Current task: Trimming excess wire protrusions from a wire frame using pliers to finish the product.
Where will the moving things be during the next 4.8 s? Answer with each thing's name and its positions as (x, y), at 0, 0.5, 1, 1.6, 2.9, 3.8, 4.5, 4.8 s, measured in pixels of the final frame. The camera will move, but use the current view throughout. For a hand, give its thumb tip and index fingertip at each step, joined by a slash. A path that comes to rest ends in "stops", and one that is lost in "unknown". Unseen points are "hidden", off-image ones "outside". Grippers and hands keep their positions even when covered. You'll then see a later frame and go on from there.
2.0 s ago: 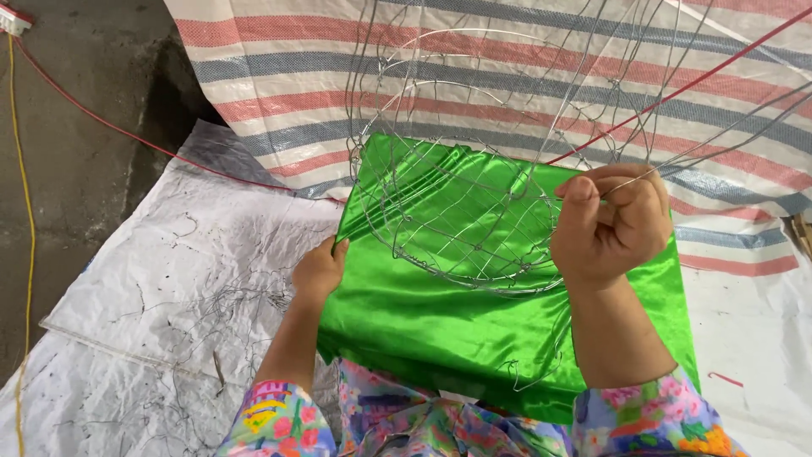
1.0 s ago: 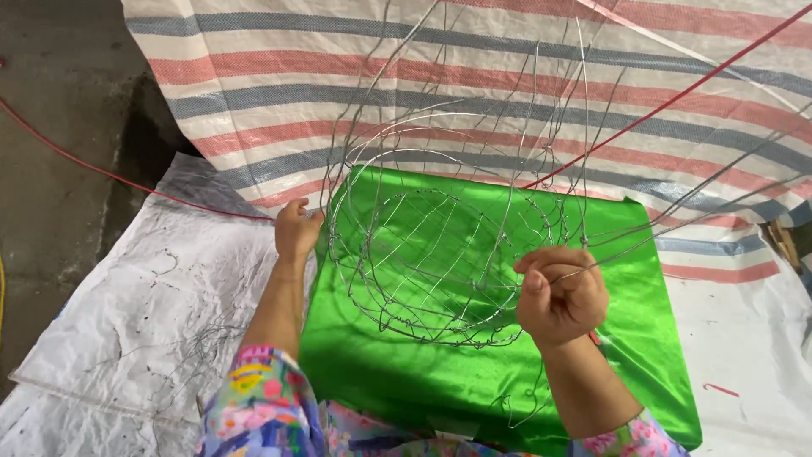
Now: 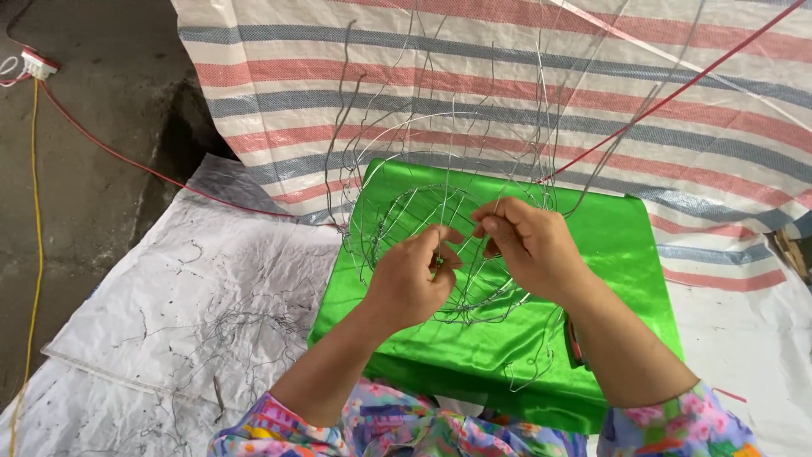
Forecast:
silver wire basket frame: (444, 222) (443, 219) (446, 224) (445, 217) (447, 216) (451, 218) (464, 225) (464, 227)
left hand: (446, 269)/(461, 241) (471, 271)/(462, 267) (478, 274)/(466, 266) (475, 269)/(461, 271) (486, 278)/(473, 274) (486, 261)/(473, 260) (495, 266)/(491, 264) (493, 263)/(494, 259)
right hand: (491, 217)/(482, 230) (478, 205)/(471, 228) (480, 202)/(464, 187) (509, 218)/(499, 206) (463, 198)/(455, 203) (484, 259)/(462, 252) (586, 332)/(547, 347) (587, 238)/(543, 287)

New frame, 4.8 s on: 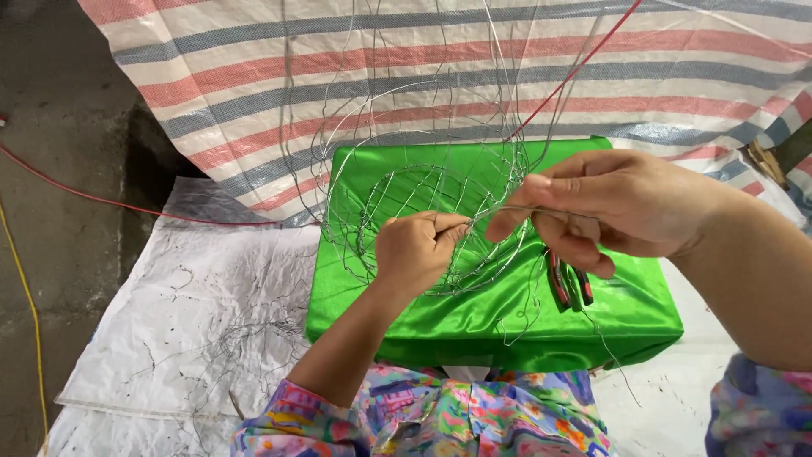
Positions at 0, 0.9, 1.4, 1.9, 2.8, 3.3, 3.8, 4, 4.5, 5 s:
silver wire basket frame: (425, 194) (403, 197) (411, 199) (421, 199) (428, 195) stops
left hand: (463, 227)/(464, 223) (466, 226)/(470, 217) (451, 237)/(464, 228) (453, 243)/(455, 241) (462, 247)/(441, 250) (453, 244)/(447, 242) (451, 242)/(447, 243) (449, 242)/(448, 240) (438, 234)/(433, 233) (436, 234)/(434, 224)
right hand: (534, 181)/(503, 236) (447, 152)/(425, 146) (467, 251)/(461, 225) (457, 251)/(454, 229) (445, 239)/(450, 234) (459, 241)/(459, 242) (461, 238)/(465, 235) (462, 240)/(465, 239) (454, 233)/(468, 236) (449, 230)/(439, 229)

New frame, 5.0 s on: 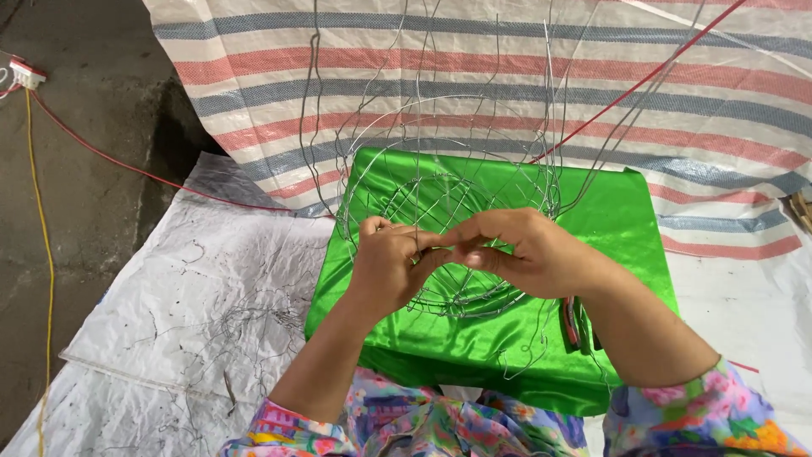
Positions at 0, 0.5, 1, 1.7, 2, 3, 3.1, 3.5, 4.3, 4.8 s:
silver wire basket frame: (448, 212) (447, 215) (451, 219) (447, 231) (446, 233) (447, 226) (449, 227) (454, 230) (447, 228) (472, 172)
left hand: (454, 254)/(453, 243) (453, 254)/(454, 246) (367, 292)/(336, 269) (370, 306)/(365, 282) (375, 301)/(372, 285) (378, 303)/(374, 288) (379, 302)/(375, 287) (378, 307)/(377, 292) (346, 232)/(352, 223) (378, 237)/(364, 198)
right hand: (466, 255)/(456, 252) (464, 228)/(459, 219) (527, 310)/(531, 297) (496, 346)/(521, 320) (491, 343)/(507, 317) (495, 343)/(516, 308) (496, 344)/(516, 308) (514, 341)/(535, 318) (509, 308)/(503, 298) (575, 214)/(581, 216)

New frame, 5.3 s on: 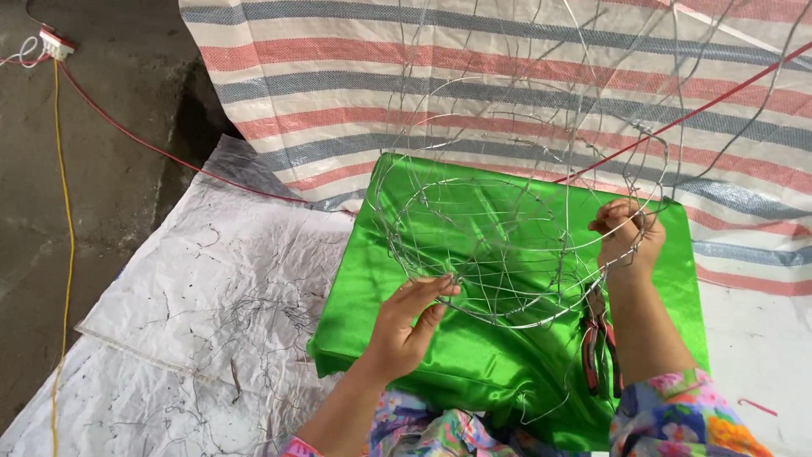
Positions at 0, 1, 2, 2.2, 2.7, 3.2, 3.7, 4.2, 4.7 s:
silver wire basket frame: (507, 209) (503, 226) stops
left hand: (444, 309)/(454, 280) (467, 318)/(460, 328) (483, 325)/(476, 287) (491, 323)/(474, 301) (494, 315)/(480, 315) (497, 303)/(482, 306) (508, 312)/(490, 307) (505, 299)/(502, 291) (504, 301)/(495, 298)
right hand: (612, 211)/(620, 217) (559, 327)/(575, 306) (553, 305)/(559, 291) (554, 304)/(560, 294) (532, 334)/(532, 323) (513, 310)/(509, 307) (517, 306)/(510, 321) (515, 303)/(507, 311) (520, 306)/(521, 304)

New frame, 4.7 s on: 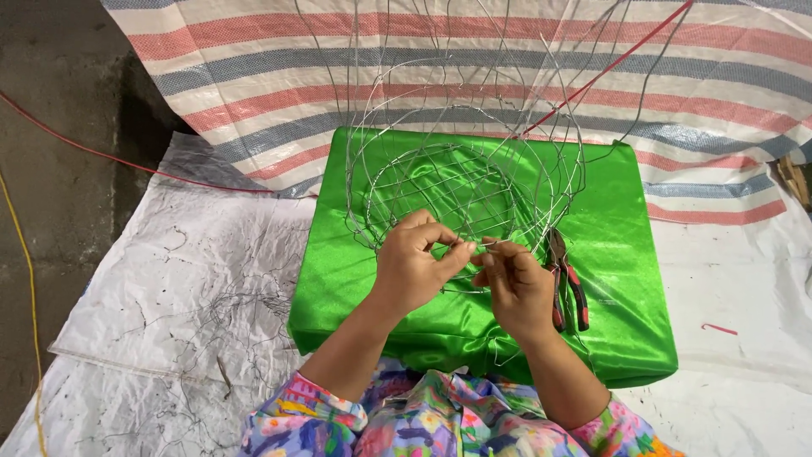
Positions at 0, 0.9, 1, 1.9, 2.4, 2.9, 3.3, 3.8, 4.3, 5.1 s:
left hand: (469, 248)/(462, 247) (479, 255)/(469, 253) (481, 255)/(470, 253) (480, 248)/(460, 262) (489, 266)/(479, 241) (475, 260)/(483, 254) (478, 258)/(480, 258) (479, 255)/(477, 250) (480, 249)/(482, 256) (497, 249)/(480, 257)
right hand: (486, 253)/(488, 251) (501, 242)/(498, 237) (505, 238)/(500, 243) (499, 234)/(498, 262) (489, 238)/(490, 261) (495, 236)/(500, 261) (495, 234)/(498, 261) (506, 248)/(493, 237) (504, 242)/(489, 234) (503, 246)/(507, 251)

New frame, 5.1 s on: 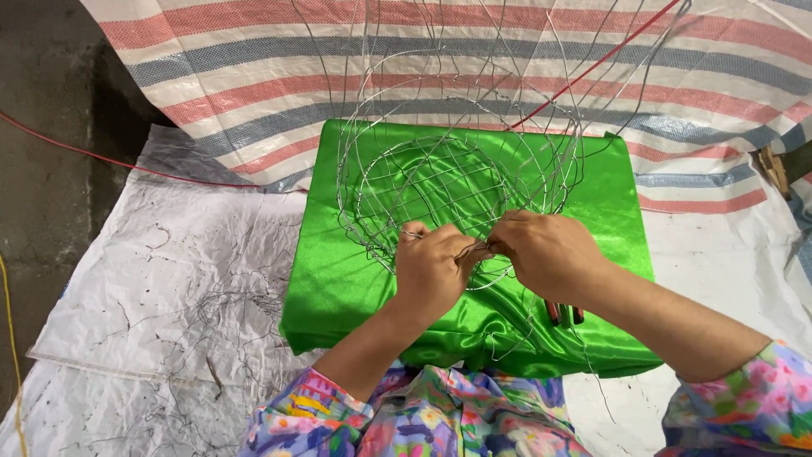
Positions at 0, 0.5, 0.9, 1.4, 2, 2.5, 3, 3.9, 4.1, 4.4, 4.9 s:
left hand: (495, 246)/(478, 254) (494, 246)/(479, 249) (493, 260)/(482, 239) (451, 266)/(449, 238) (458, 246)/(450, 240) (437, 239)/(436, 236) (440, 232)/(432, 235) (451, 265)/(444, 216) (470, 292)/(436, 280) (576, 340)/(588, 294) (503, 233)/(497, 185)
right hand: (500, 243)/(504, 247) (504, 242)/(506, 244) (499, 248)/(501, 241) (529, 248)/(526, 238) (475, 248)/(476, 244) (474, 232)/(476, 246) (467, 230)/(479, 246) (638, 215)/(639, 211) (605, 228)/(609, 218) (555, 234)/(558, 222) (504, 229)/(499, 219)

